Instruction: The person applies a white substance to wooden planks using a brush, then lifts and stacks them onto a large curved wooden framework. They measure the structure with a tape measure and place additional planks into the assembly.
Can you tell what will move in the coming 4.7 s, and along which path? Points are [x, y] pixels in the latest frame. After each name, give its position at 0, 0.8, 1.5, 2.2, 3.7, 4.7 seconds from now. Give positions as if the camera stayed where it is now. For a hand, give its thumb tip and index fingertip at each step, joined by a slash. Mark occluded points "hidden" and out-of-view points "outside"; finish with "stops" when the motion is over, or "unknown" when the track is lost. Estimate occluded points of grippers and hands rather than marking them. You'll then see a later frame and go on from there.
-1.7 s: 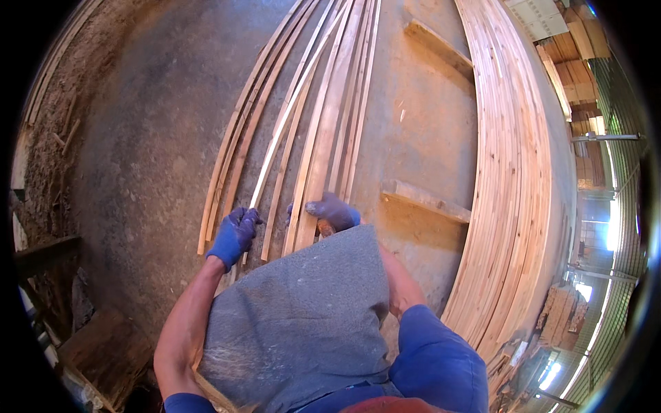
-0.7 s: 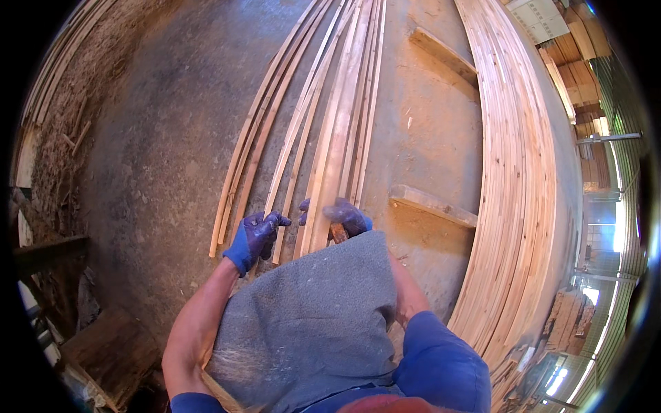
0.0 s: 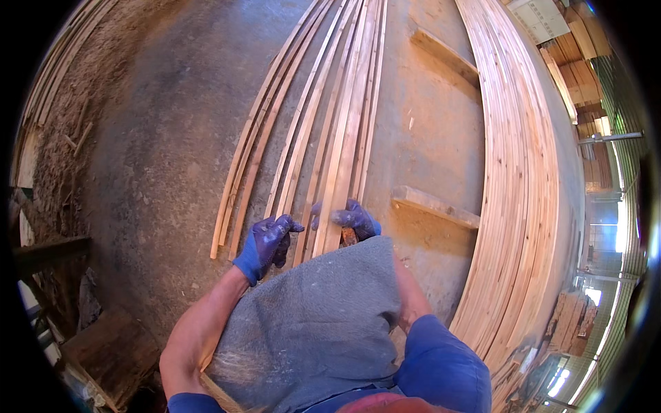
bundle of long wooden planks: [346, 124] [326, 131] [327, 128] [329, 127] [326, 139] hidden
orange tape measure with yellow blade: [348, 235] [331, 237] [331, 236] [332, 237] [342, 238] hidden
left hand: [288, 218]/[298, 230] [298, 225]/[296, 227] [312, 231]/[308, 223] stops
right hand: [335, 215]/[319, 206] [313, 215]/[307, 212] [312, 211]/[298, 204] [315, 211]/[303, 205] [315, 205]/[294, 193] unknown

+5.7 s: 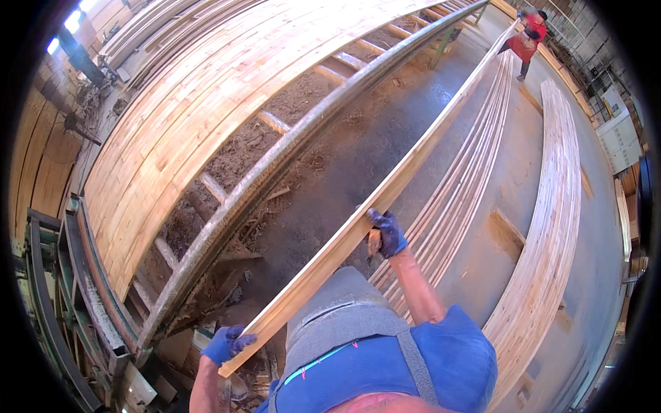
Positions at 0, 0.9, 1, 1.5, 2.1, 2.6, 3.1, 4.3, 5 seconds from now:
bundle of long wooden planks: [393, 186] [217, 132] [218, 132] [213, 147] [226, 132] [215, 130] [207, 150] [176, 190] [169, 181]
orange tape measure with yellow blade: [374, 241] [179, 196] [172, 191] [178, 191] [181, 196] [161, 175] [187, 190] [198, 234] [195, 211]
left hand: [255, 339]/[252, 337] [121, 275]/[118, 277] [117, 268]/[115, 271] [128, 261]/[127, 266] [133, 273]/[134, 266] [113, 254]/[112, 257] [126, 250]/[126, 258] [132, 242]/[128, 240] [130, 237]/[126, 235]
right hand: [371, 212]/[365, 210] [175, 170]/[178, 176] [169, 167]/[173, 177] [176, 169]/[180, 179] [181, 170]/[181, 180] [160, 154]/[162, 166] [182, 185]/[187, 184] [194, 237]/[200, 235] [189, 218]/[195, 206]

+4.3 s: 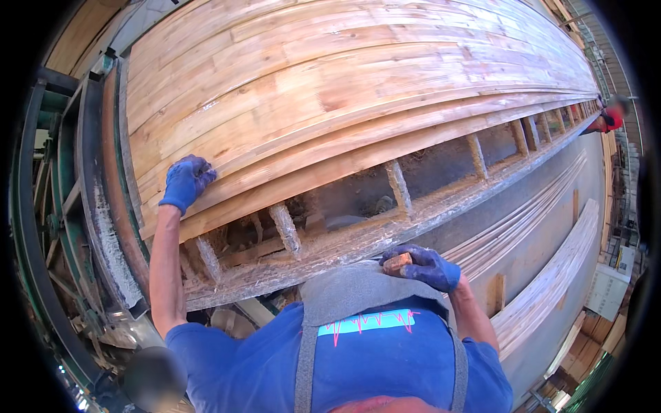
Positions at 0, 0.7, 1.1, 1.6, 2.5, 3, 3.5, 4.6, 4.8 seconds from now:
bundle of long wooden planks: [336, 142] [354, 140] [350, 152] [350, 152] [364, 139] [361, 142] [353, 145] [363, 137] [363, 137]
orange tape measure with yellow blade: [398, 263] [390, 221] [375, 186] [377, 225] [425, 228] [423, 223] [413, 214] [399, 220] [399, 220]
left hand: [212, 174]/[206, 167] [223, 175]/[213, 168] [340, 184]/[347, 183] [362, 205]/[362, 215] [335, 156]/[329, 134] [335, 157]/[331, 138] [334, 157]/[328, 136] [335, 152]/[330, 127] [335, 152]/[331, 127]
right hand: [403, 273]/[389, 256] [382, 227]/[387, 208] [368, 196]/[372, 172] [373, 229]/[372, 205] [417, 233]/[421, 217] [415, 226]/[418, 210] [405, 218]/[408, 205] [391, 222]/[396, 211] [392, 222]/[394, 211]

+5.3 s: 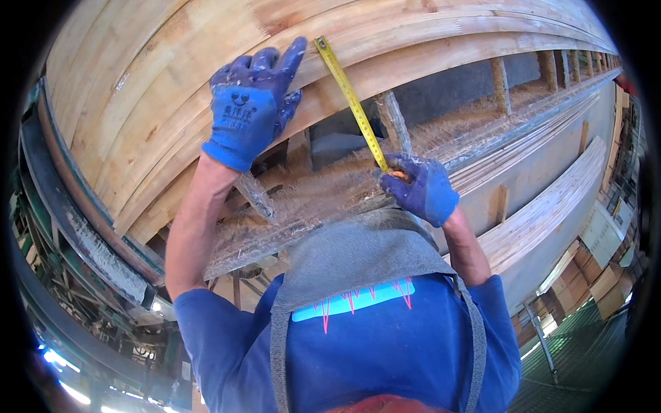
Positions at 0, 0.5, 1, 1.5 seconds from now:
orange tape measure with yellow blade: [397, 176] [394, 174] [392, 169] [388, 159]
left hand: [291, 91]/[304, 41] [293, 82]/[327, 35] [293, 79]/[326, 35] [298, 80]/[325, 32]
right hand: [388, 177]/[389, 165] [385, 177]/[385, 162] [382, 175]/[386, 159] [379, 168]/[384, 149]

